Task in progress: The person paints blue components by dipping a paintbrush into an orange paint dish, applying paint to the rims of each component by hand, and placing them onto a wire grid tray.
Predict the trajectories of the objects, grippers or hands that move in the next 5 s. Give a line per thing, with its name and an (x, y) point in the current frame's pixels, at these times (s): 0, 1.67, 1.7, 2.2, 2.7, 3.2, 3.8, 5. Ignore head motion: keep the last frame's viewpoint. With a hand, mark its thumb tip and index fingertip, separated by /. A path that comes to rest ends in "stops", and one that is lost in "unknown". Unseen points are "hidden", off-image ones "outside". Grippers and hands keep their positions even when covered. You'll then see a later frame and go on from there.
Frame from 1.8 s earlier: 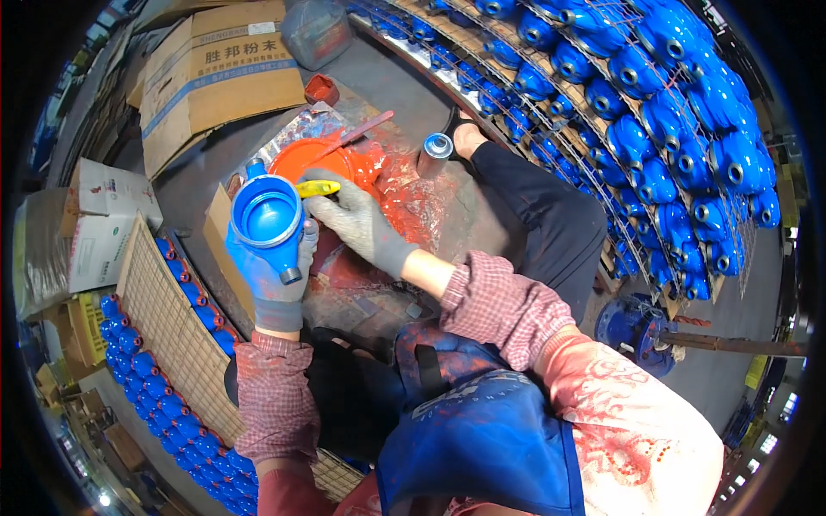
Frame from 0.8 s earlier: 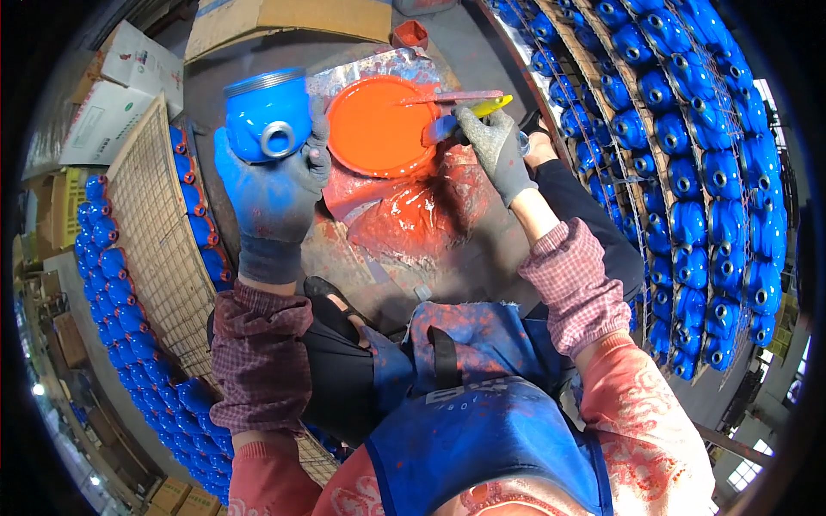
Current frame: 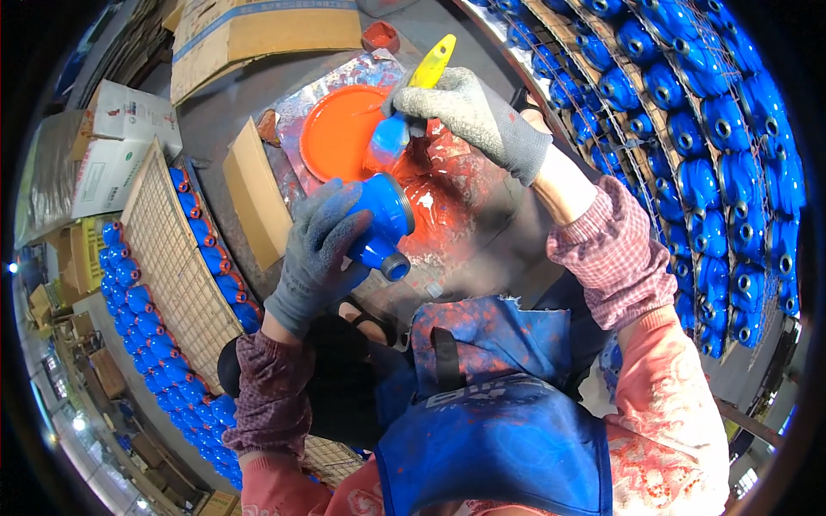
yellow-handled paintbrush: (409, 103) (440, 118) (433, 107) (369, 139) (436, 145) (407, 154) (441, 157) (379, 162)
blue metal valve housing: (374, 222) (305, 218) (311, 217) (345, 234) (345, 240) (352, 233) (334, 251) (378, 255)
left hand: (367, 253)/(368, 212) (352, 246)/(323, 197) (357, 245)/(327, 197) (356, 251)/(339, 204) (332, 226)/(341, 204) (365, 254)/(350, 206) (266, 230)/(335, 209) (390, 267)/(383, 222)
right hand: (400, 98)/(397, 113) (429, 122)/(419, 120) (416, 103)/(412, 108) (355, 150)/(355, 151) (433, 149)/(419, 141) (398, 165)/(390, 160) (465, 173)/(449, 161) (366, 170)/(377, 173)

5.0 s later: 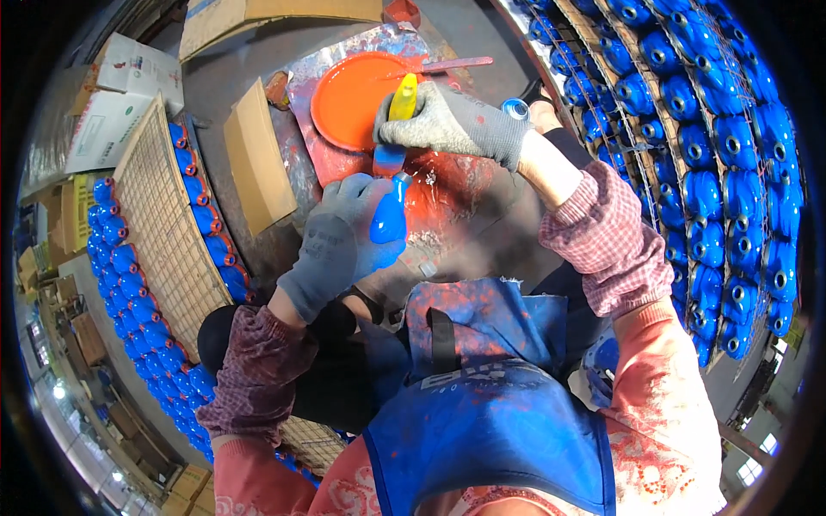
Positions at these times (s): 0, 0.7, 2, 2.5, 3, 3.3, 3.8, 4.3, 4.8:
yellow-handled paintbrush: (398, 125) (459, 135) (485, 123) (485, 180) (575, 152) (535, 147) (445, 99) (462, 132) (512, 206)
blue metal valve housing: (383, 222) (355, 206) (333, 182) (344, 182) (368, 198) (332, 202) (269, 187) (323, 182) (349, 191)
left hand: (394, 236)/(392, 188) (335, 192)/(348, 166) (337, 167)/(350, 143) (379, 197)/(351, 138) (312, 193)/(346, 138) (269, 208)/(305, 158) (218, 194)/(250, 155) (272, 170)/(309, 134) (284, 181)/(332, 143)
right hand: (385, 130)/(393, 137) (468, 139)/(455, 128) (485, 131)/(471, 121) (489, 202)/(477, 185) (566, 159)/(549, 137) (528, 153)/(515, 131) (434, 91)/(429, 103) (468, 152)/(454, 121) (517, 225)/(511, 209)

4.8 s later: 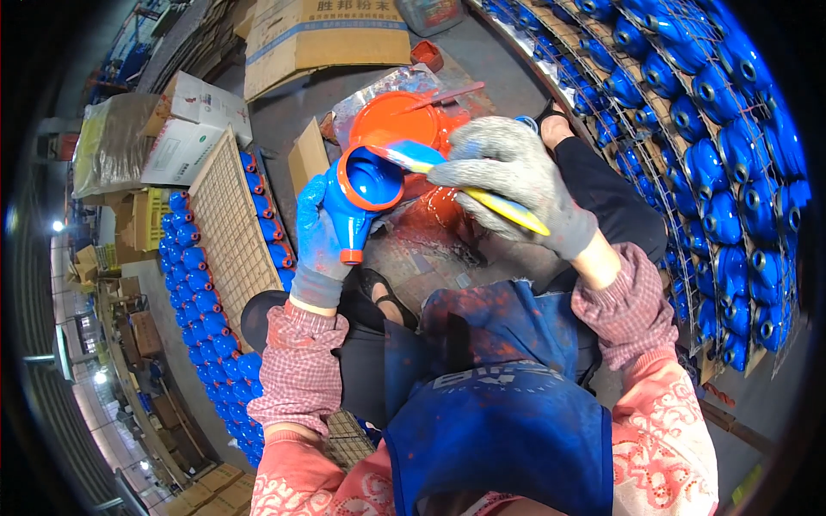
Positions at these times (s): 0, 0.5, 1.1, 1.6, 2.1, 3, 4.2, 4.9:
yellow-handled paintbrush: (452, 178) (431, 226) (370, 133) (408, 76) (726, 50) (521, 101) (450, 89) (436, 107)
blue metal valve housing: (363, 191) (350, 186) (233, 217) (249, 326) hidden hidden hidden hidden
blue metal valve housing: hidden hidden hidden hidden hidden (384, 148) (385, 169) (370, 158)
left hand: (315, 181)/(351, 159) (312, 175)/(338, 148) (210, 222)/(225, 201) (252, 315)/(244, 322) (238, 304)/(237, 307) (349, 145)/(378, 110) (388, 199)/(366, 148) (392, 184)/(364, 144)
right hand: (466, 196)/(444, 177) (433, 241)/(419, 211) (378, 131)/(371, 115) (418, 108)/(420, 81) (705, 65)/(705, 12) (525, 100)/(513, 85) (445, 77)/(446, 92) (425, 105)/(419, 108)

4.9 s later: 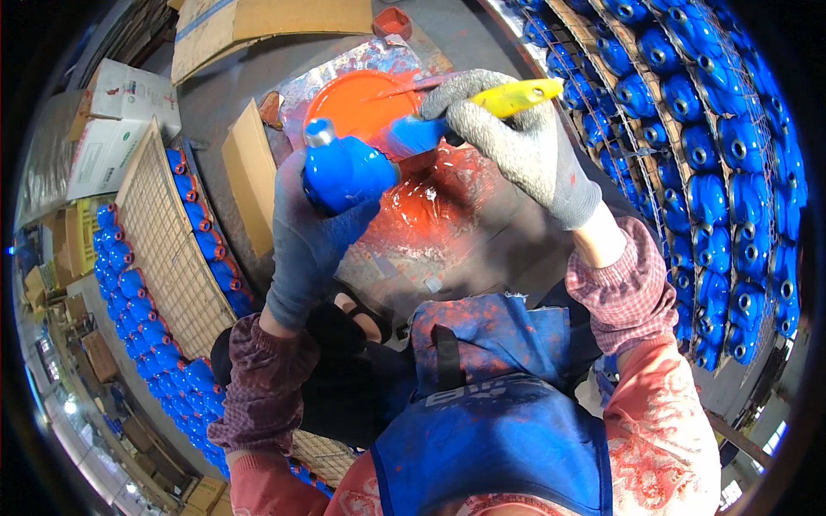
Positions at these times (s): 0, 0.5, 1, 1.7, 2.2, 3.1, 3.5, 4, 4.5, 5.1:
yellow-handled paintbrush: (465, 116) (455, 163) (471, 147) (387, 109) (459, 117) (518, 101) (434, 96) (405, 143) (431, 140) (445, 133)
blue metal valve housing: (346, 173) (329, 188) (303, 181) (349, 209) (345, 213) (346, 225) (364, 235) (365, 236) (319, 221) (271, 267)
left hand: (378, 209)/(336, 151) (319, 189)/(329, 164) (283, 177)/(317, 170) (364, 230)/(346, 180) (314, 187)/(346, 172) (305, 200)/(342, 171) (345, 211)/(363, 194) (372, 245)/(361, 201) (293, 239)/(301, 193) (241, 220)/(314, 195)
right hand: (451, 113)/(434, 112) (454, 176)/(438, 156) (478, 168)/(455, 147) (377, 125)/(383, 118) (458, 122)/(443, 107) (530, 100)/(505, 92) (424, 95)/(418, 98) (394, 157)/(395, 161) (445, 144)/(428, 130) (483, 143)/(444, 118)

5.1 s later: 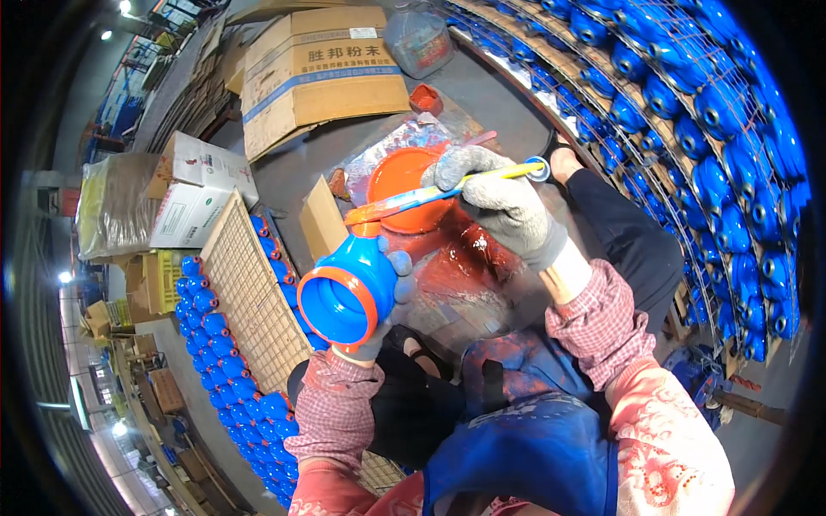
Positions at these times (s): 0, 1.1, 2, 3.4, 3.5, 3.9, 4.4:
yellow-handled paintbrush: (448, 190) (306, 254) (526, 197) (491, 178) (484, 170) (472, 167) (477, 150)
blue metal valve housing: (348, 288) (262, 298) hidden hidden hidden hidden hidden
blue metal valve housing: hidden hidden hidden (347, 235) (309, 224) (324, 205) (422, 244)
left hand: (328, 257)/(377, 239) (261, 309)/(248, 274) (253, 376)/(251, 376) (359, 253)/(332, 218) (344, 237)/(312, 207) (356, 216)/(332, 200) (421, 269)/(406, 226)
right hand: (472, 191)/(447, 180) (318, 265)/(301, 250) (540, 212)/(522, 176) (488, 174)/(485, 175) (478, 166)/(475, 165) (463, 166)/(468, 169) (468, 141)/(469, 153)

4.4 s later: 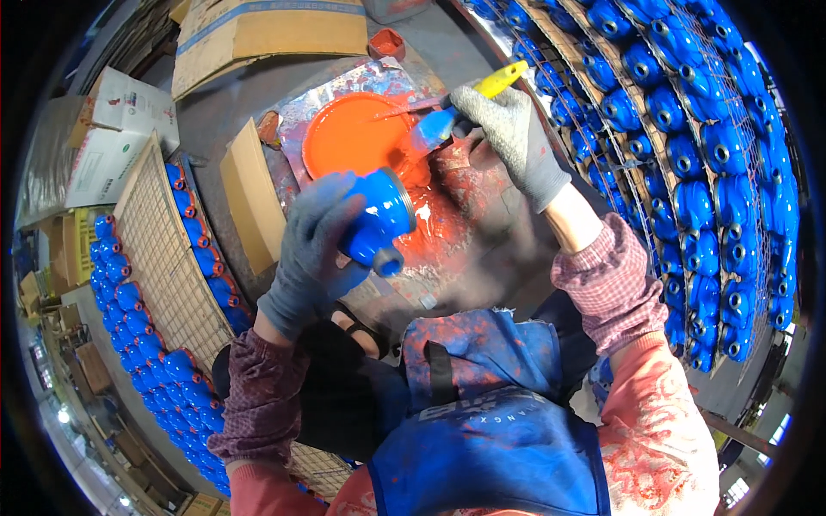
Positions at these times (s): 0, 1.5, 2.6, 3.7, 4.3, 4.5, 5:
yellow-handled paintbrush: (462, 107) (474, 150) (450, 144) (475, 110) (399, 165) (423, 163) (418, 154)
blue metal valve housing: (374, 217) (306, 201) (346, 233) (313, 235) (366, 255) (357, 249) (296, 226)
left hand: (367, 245)/(358, 193) (353, 233)/(324, 177) (329, 221)/(351, 190) (261, 228)/(303, 203) (383, 271)/(367, 218) (370, 259)/(362, 216) (251, 217)/(302, 181)
right hand: (457, 94)/(449, 109) (477, 150)/(461, 138) (454, 149)/(439, 137) (481, 107)/(462, 100) (391, 175)/(388, 177) (421, 169)/(413, 165) (433, 161)/(416, 142)

